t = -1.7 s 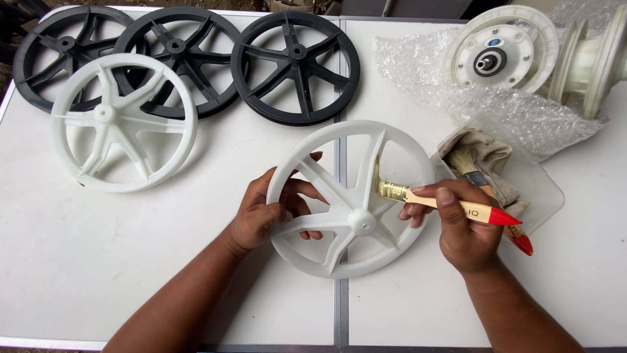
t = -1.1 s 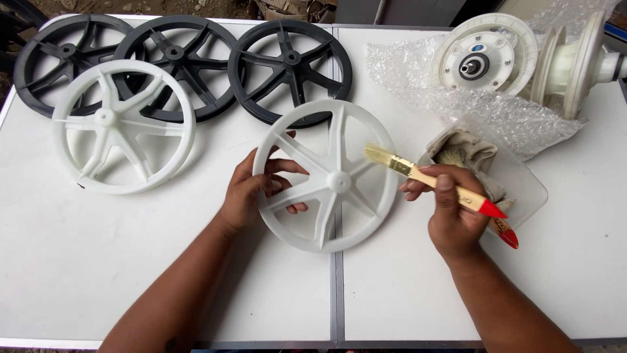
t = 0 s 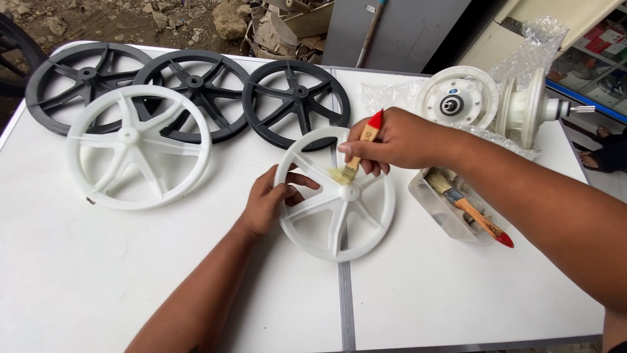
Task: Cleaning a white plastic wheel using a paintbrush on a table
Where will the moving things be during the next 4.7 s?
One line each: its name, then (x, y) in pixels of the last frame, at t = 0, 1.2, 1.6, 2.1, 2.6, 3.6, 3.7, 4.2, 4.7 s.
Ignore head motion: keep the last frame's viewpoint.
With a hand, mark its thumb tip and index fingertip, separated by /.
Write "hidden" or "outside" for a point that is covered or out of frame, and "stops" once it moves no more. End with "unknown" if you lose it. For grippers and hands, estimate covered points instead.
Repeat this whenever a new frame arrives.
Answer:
white plastic spoked wheel: (342, 193) (349, 203) (350, 203) (347, 205) (347, 204) (344, 197) stops
wooden paintbrush with red tip and brass ferrule: (362, 148) (356, 150) (349, 167) (330, 188) (337, 192) (329, 221) (326, 222) (308, 211) (329, 203)
left hand: (289, 191)/(301, 161) (294, 199)/(309, 169) (295, 198)/(309, 171) (298, 198)/(309, 173) (299, 196)/(309, 173) (296, 193)/(306, 175) (293, 191)/(304, 178) (290, 185)/(298, 173) (295, 190)/(304, 176)
right hand: (348, 137)/(353, 150) (347, 148)/(348, 160) (336, 175)/(337, 171) (317, 198)/(338, 194) (319, 195)/(349, 195) (309, 217)/(327, 213) (303, 227)/(323, 220) (295, 212)/(307, 211) (316, 209)/(333, 206)

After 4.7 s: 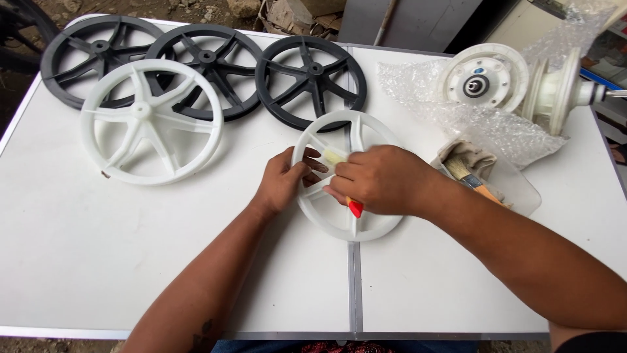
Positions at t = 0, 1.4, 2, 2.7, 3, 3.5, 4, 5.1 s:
wooden paintbrush with red tip and brass ferrule: (343, 183) (337, 239) (345, 229) (370, 228) (371, 234) (371, 205) (333, 147) (331, 141)
right hand: (329, 189)/(347, 186) (330, 275)/(339, 247) (336, 264)/(343, 237) (359, 260)/(370, 235) (355, 265)/(367, 239) (340, 221)/(362, 201) (309, 142)/(340, 145) (311, 129)/(343, 143)

